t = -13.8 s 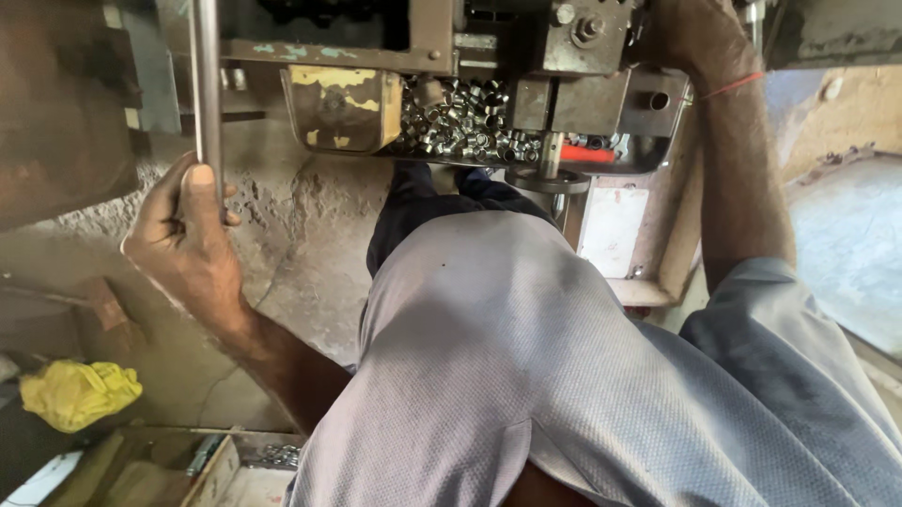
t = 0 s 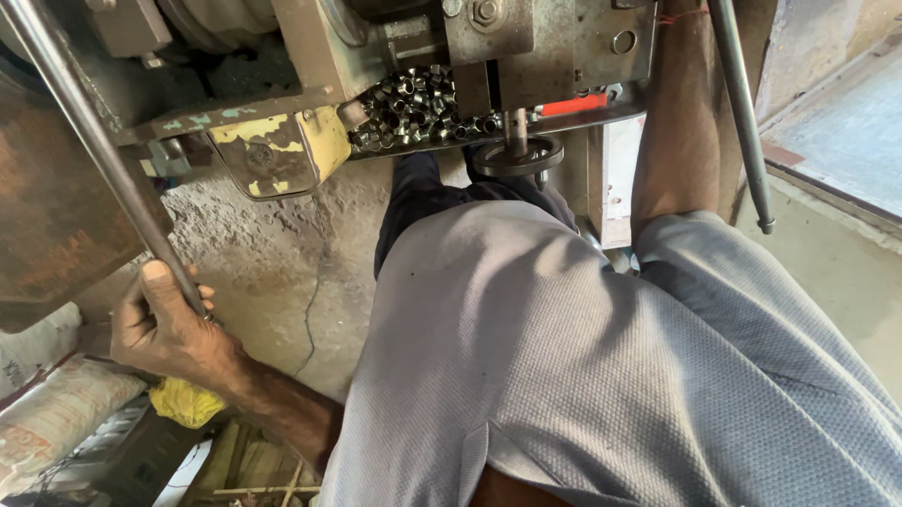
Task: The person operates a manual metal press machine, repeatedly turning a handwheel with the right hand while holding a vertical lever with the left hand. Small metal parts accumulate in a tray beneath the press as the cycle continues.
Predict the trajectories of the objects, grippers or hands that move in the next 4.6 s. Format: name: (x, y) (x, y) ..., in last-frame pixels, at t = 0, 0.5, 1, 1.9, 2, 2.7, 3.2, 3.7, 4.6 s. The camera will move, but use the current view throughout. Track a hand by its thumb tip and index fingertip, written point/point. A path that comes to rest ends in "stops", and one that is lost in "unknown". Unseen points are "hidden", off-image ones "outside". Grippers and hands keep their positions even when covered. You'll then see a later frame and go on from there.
long steel lever: (101, 148) (95, 147) (83, 149) (106, 163) (104, 164) (119, 175) (132, 185) (115, 186) (148, 178)
left hand: (149, 263)/(168, 268) (147, 263)/(168, 267) (133, 264)/(157, 268) (134, 263)/(163, 261) (136, 264)/(163, 263) (185, 270)/(169, 252) (192, 276)/(173, 244) (181, 283)/(143, 229) (228, 307)/(221, 246)

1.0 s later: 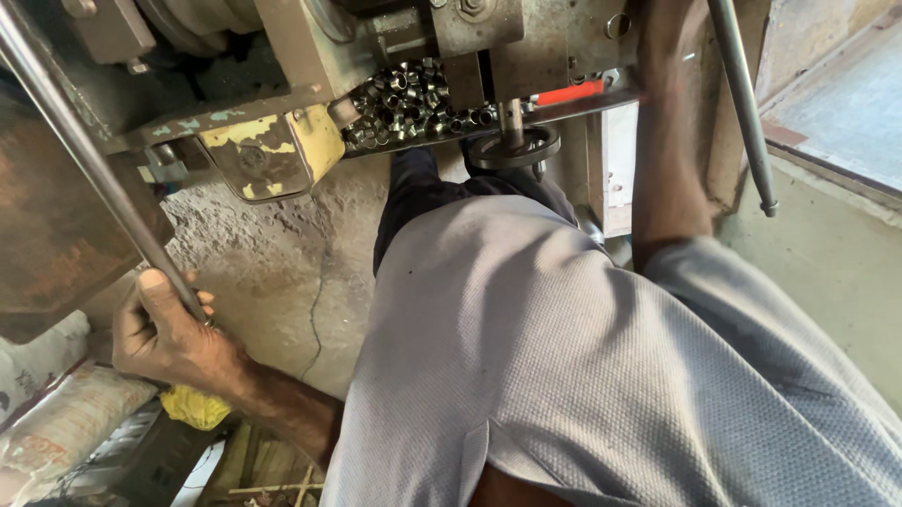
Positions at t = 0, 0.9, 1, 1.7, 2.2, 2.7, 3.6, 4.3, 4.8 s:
long steel lever: (93, 158) (116, 171) (114, 173) (129, 182) (142, 192) (125, 194) (158, 185) (115, 200) (106, 184)
left hand: (145, 271)/(169, 274) (146, 270)/(174, 267) (148, 271)/(174, 269) (196, 276)/(180, 258) (203, 281)/(184, 250) (192, 289)/(154, 236) (239, 312)/(231, 251) (78, 341)/(66, 316) (64, 348)/(57, 311)
right hand: outside outside (604, 4)/(613, 10) (419, 67)/(396, 30) unknown

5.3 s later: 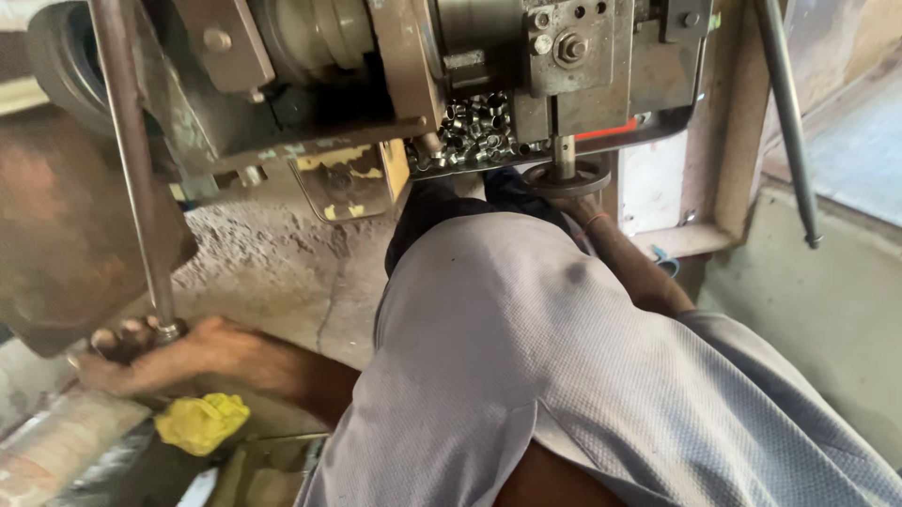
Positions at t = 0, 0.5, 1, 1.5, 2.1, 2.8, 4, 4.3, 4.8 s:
long steel lever: (134, 155) (89, 111) (87, 114) (86, 120) (92, 122) (93, 122) (89, 134) stops
dark metal handwheel: (565, 177) (561, 177) (560, 175) (557, 177) (554, 173) (552, 160) (551, 168) (553, 171) (555, 178)
left hand: (79, 365)/(93, 341) (14, 364)/(56, 352) (19, 349)/(54, 350) (22, 349)/(53, 352) (30, 346)/(67, 359) (32, 345)/(60, 357) (22, 350)/(57, 356) (25, 349)/(62, 356) (27, 353)/(53, 354)
right hand: (523, 185)/(530, 178) (524, 191)/(533, 189) (502, 198)/(512, 206) (545, 196)/(546, 186) (580, 194)/(579, 186) (590, 185)/(556, 203) (628, 181)/(593, 215) (621, 181)/(587, 217) (580, 200)/(569, 203)

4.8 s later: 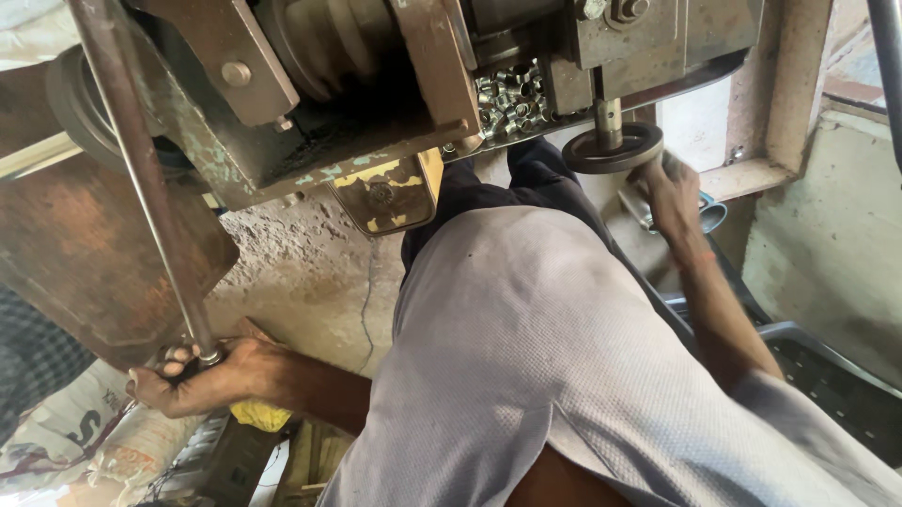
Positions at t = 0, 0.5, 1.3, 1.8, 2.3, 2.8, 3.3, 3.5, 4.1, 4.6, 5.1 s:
long steel lever: (140, 169) (162, 177) (138, 170) (141, 175) (141, 178) (153, 182) (140, 178) (140, 178) (142, 180) (140, 179) (157, 182)
left hand: (131, 382)/(153, 379) (152, 378)/(169, 375) (123, 383)/(152, 382) (126, 383)/(151, 379) (126, 384)/(153, 379) (150, 378)/(162, 376) (127, 382)/(156, 380) (127, 382)/(154, 381) (128, 382)/(155, 380) (127, 381)/(158, 381) (154, 376)/(171, 377)
right hand: (634, 161)/(621, 164) (624, 155)/(625, 150) (598, 167)/(591, 186) (691, 138)/(641, 168) (579, 160)/(577, 157) (598, 162)/(594, 158) (618, 160)/(610, 154) (574, 168)/(571, 175) (692, 138)/(642, 172) (620, 163)/(608, 160) (603, 159)/(600, 151)

